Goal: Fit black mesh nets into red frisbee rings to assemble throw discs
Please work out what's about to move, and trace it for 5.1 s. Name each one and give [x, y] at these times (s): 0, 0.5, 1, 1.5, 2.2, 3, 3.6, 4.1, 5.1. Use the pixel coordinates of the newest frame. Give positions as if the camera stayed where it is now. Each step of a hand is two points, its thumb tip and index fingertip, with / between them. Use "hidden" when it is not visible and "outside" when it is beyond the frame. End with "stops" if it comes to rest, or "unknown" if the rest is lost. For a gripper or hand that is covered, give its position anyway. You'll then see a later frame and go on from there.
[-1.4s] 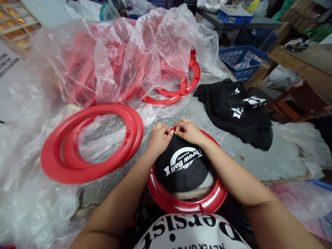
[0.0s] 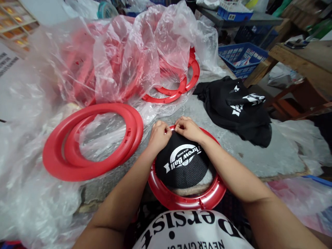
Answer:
red plastic ring: [187, 169] [187, 169] [187, 168] [188, 168] [184, 169] [179, 152] [180, 154] [186, 136] [188, 132]
black mesh net with white logo: [183, 160] [183, 160] [182, 160] [183, 159] [183, 159] [180, 144] [182, 141] [187, 131] [188, 127]
left hand: [168, 131]/[169, 133] [168, 131]/[169, 133] [168, 131]/[169, 133] [168, 131]/[170, 132] [166, 129]/[167, 128] [171, 132]/[174, 126] [186, 150]/[187, 152] [187, 152]/[187, 155] [186, 146]/[189, 143]
right hand: [175, 129]/[177, 132] [176, 129]/[177, 131] [176, 128]/[178, 131] [179, 125]/[176, 124] [197, 178]/[198, 183] [191, 162]/[193, 165] [197, 174]/[195, 166] [187, 172]/[195, 161] [192, 145]/[193, 146]

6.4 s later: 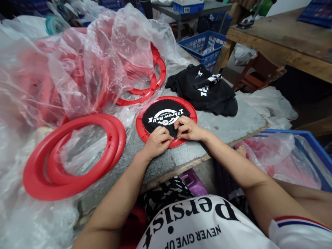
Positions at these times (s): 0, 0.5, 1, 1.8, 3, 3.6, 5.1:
red plastic ring: [167, 123] [166, 123] [166, 123] [166, 123] [179, 158] [180, 164] [180, 170]
black mesh net with white logo: [166, 118] [166, 118] [166, 118] [166, 119] [179, 153] [177, 158] [177, 169]
left hand: [170, 138]/[174, 141] [172, 139]/[174, 142] [173, 139]/[175, 142] [153, 126]/[156, 125] [160, 144]/[166, 132] [165, 142]/[164, 131] [173, 146]/[168, 143]
right hand: [176, 137]/[179, 139] [177, 137]/[179, 139] [177, 138]/[180, 140] [187, 116]/[189, 114] [183, 124]/[183, 120] [176, 123]/[175, 121] [171, 131]/[166, 129]

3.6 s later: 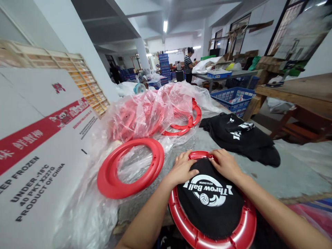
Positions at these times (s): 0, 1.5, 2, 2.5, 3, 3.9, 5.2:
red plastic ring: [212, 204] [213, 210] [213, 214] [213, 217] [210, 209] [210, 210] [208, 208]
black mesh net with white logo: [209, 195] [209, 208] [210, 207] [210, 209] [210, 204] stops
left hand: [198, 173]/[198, 163] [205, 180]/[201, 175] [204, 179]/[201, 175] [202, 170]/[201, 170] [201, 172]/[201, 172] [197, 165]/[198, 168] [196, 168]/[194, 170]
right hand: [210, 158]/[208, 156] [205, 163]/[200, 160] [203, 163]/[199, 162] [205, 162]/[201, 161] [209, 161]/[206, 160] [202, 166]/[204, 168] [205, 165]/[206, 167]

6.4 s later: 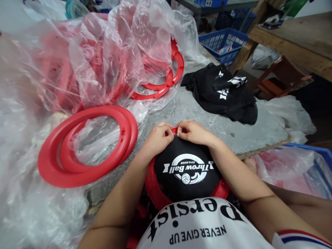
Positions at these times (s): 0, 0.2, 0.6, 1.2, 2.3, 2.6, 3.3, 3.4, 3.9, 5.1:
red plastic ring: [187, 173] [187, 173] [188, 172] [198, 168] [198, 163] stops
black mesh net with white logo: [187, 168] [187, 168] [188, 168] [199, 164] [198, 160] stops
left hand: [171, 135]/[173, 139] [171, 135]/[172, 138] [172, 135]/[173, 138] [182, 141]/[182, 138] [178, 131]/[179, 134] [177, 131]/[178, 134] [179, 130]/[179, 133] [179, 132]/[180, 134] [174, 137]/[175, 138] [171, 136]/[173, 137]
right hand: [179, 134]/[180, 136] [179, 134]/[180, 136] [180, 133]/[181, 135] [195, 130]/[195, 132] [185, 128]/[188, 130] [187, 127]/[188, 130] [183, 131]/[180, 131] [183, 132]/[181, 133] stops

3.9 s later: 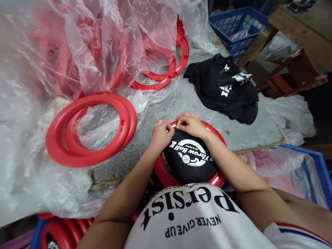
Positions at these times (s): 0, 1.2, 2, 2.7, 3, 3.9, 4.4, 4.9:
left hand: [171, 130]/[172, 131] [168, 129]/[170, 130] [169, 128]/[171, 128] [179, 122]/[179, 122] [177, 121]/[178, 122] [176, 119]/[178, 122] [178, 136]/[175, 132] [175, 132]/[175, 131]
right hand: [177, 126]/[178, 127] [178, 125]/[180, 127] [181, 123]/[184, 125] [184, 120]/[184, 120] [184, 119]/[184, 121] [184, 119]/[184, 122] [192, 121]/[193, 122] [186, 119]/[185, 119]

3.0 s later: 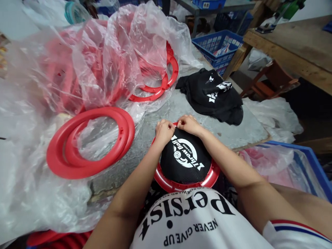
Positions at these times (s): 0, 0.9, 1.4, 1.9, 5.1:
left hand: [173, 127]/[174, 128] [172, 126]/[174, 128] [174, 141]/[172, 138] [171, 137]/[171, 137] [167, 129]/[170, 125]
right hand: [179, 125]/[180, 127] [179, 125]/[179, 128] [187, 126]/[187, 127] [180, 125]/[179, 125] [176, 130]/[177, 131]

